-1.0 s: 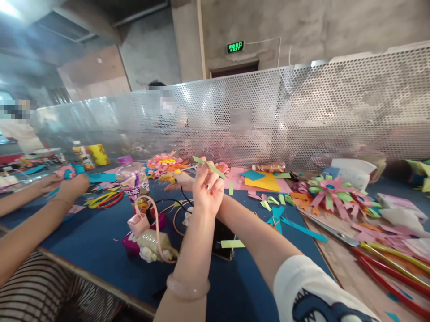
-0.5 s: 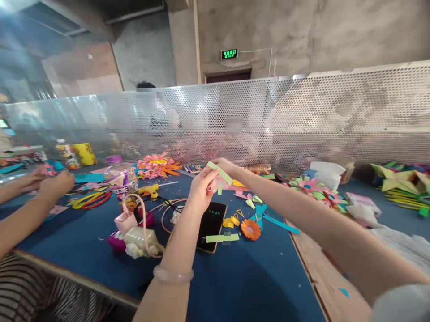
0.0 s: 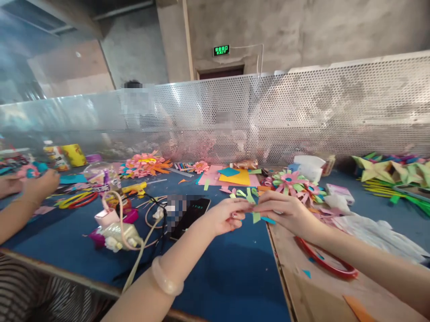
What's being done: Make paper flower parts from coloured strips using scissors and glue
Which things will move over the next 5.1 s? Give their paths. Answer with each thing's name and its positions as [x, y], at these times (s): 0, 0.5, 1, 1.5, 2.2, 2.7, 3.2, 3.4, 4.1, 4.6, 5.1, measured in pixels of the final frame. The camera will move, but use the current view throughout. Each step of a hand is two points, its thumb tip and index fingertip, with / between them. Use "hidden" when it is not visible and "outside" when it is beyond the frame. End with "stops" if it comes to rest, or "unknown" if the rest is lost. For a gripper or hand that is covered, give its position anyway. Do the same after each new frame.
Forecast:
light green paper strip: [255, 209] [261, 204] [271, 212] [273, 215] [274, 215] [273, 215] [275, 215] [275, 215] [280, 226] [280, 227] [271, 224]
left hand: [252, 205]/[247, 204] [264, 209]/[261, 206] [268, 213]/[272, 211] [269, 217]/[276, 213] [274, 220]/[278, 216] [274, 218]/[279, 217] [274, 220]/[280, 218] [273, 220]/[279, 217] [270, 231]/[284, 227] [270, 231]/[284, 226] [265, 216]/[270, 194]
right hand: [259, 213]/[250, 213] [270, 219]/[267, 222] [270, 219]/[271, 227] [271, 223]/[275, 232] [272, 221]/[276, 231] [273, 223]/[278, 232] [274, 222]/[278, 232] [275, 224]/[279, 229] [288, 230]/[287, 228] [288, 232]/[286, 230] [291, 232]/[288, 232]

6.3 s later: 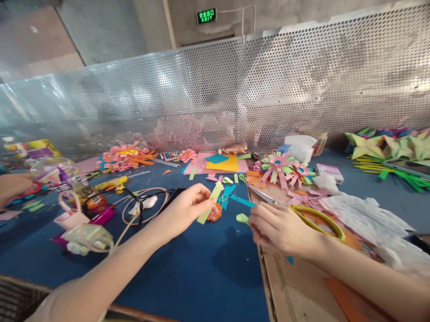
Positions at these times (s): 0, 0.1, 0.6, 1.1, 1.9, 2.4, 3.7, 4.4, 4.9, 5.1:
light green paper strip: [243, 218] [244, 216] [246, 220] [254, 225] [255, 236] stops
light green paper strip: [210, 203] [219, 201] [237, 187] [245, 193] [248, 203] [253, 206] [264, 204] stops
left hand: [217, 200]/[212, 203] [225, 197]/[221, 200] [241, 186]/[240, 186] [245, 192]/[240, 191] [250, 201]/[246, 200] [254, 204]/[250, 203] [259, 208]/[260, 204] [264, 217]/[261, 207] stops
right hand: [259, 224]/[256, 228] [260, 221]/[257, 227] [257, 226]/[254, 228] [267, 241]/[259, 235] [264, 243]/[259, 241] [265, 224]/[262, 213] [268, 209]/[270, 203] [266, 207]/[264, 206] stops

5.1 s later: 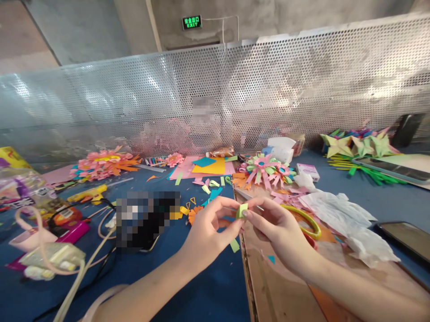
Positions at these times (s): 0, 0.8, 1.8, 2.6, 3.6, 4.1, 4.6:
light green paper strip: [242, 210] [246, 217] stops
left hand: [244, 221]/[241, 212] [237, 225]/[248, 218] [236, 225]/[250, 219] [239, 225]/[244, 206] [238, 212]/[239, 203] stops
right hand: [244, 211]/[245, 211] [256, 222]/[253, 218] [261, 222]/[258, 223] [262, 224]/[259, 223] [261, 223]/[260, 223] [261, 225]/[260, 223] [259, 224]/[257, 221]

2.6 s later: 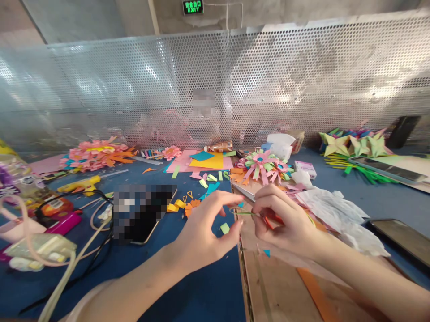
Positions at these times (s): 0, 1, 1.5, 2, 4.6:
light green paper strip: [243, 213] [244, 213] [244, 214] [244, 215] [239, 252]
left hand: [236, 219]/[243, 200] [237, 206]/[237, 197] [236, 208]/[238, 200] [235, 206]/[237, 200] [215, 282]/[233, 231]
right hand: [259, 219]/[257, 218] [259, 218]/[258, 217] [258, 220]/[257, 217] [257, 219]/[255, 215] [254, 240]/[255, 253]

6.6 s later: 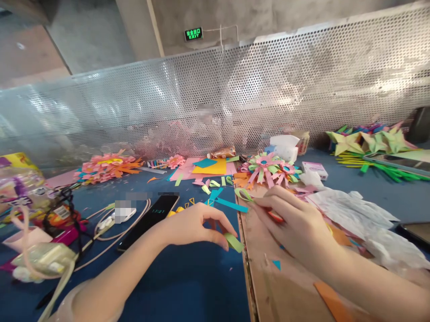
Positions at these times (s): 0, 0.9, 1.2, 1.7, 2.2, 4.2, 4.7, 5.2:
light green paper strip: [234, 242] [239, 239] [237, 238] [233, 239] [230, 239] hidden [221, 234] [223, 236]
light green paper strip: [244, 195] hidden hidden hidden [247, 209] hidden [260, 236] [257, 226]
left hand: [233, 250]/[237, 240] [242, 258]/[238, 240] [242, 256]/[238, 239] [239, 258]/[237, 238] [231, 213]/[233, 221] unknown
right hand: [261, 207]/[256, 212] [245, 244]/[247, 255] [243, 242]/[237, 228] [259, 243]/[243, 235] [257, 219]/[257, 230] unknown

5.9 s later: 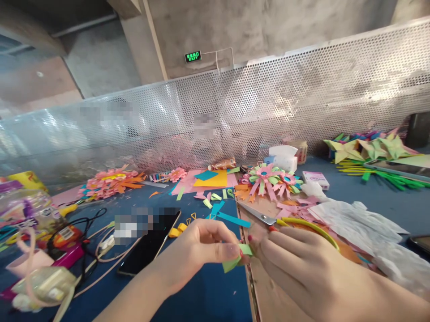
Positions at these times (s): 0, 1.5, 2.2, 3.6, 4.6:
light green paper strip: [232, 262] [227, 234] [247, 290] [248, 258] [246, 238]
light green paper strip: [246, 250] [250, 214] hidden [232, 262] [232, 262]
left hand: [242, 252]/[238, 258] [229, 223]/[232, 226] [241, 257]/[242, 256] [243, 241]/[237, 243] [236, 233]/[234, 236]
right hand: [273, 260]/[277, 281] [251, 220]/[259, 237] [242, 248]/[247, 267] [251, 263]/[249, 259] [260, 243]/[249, 232]

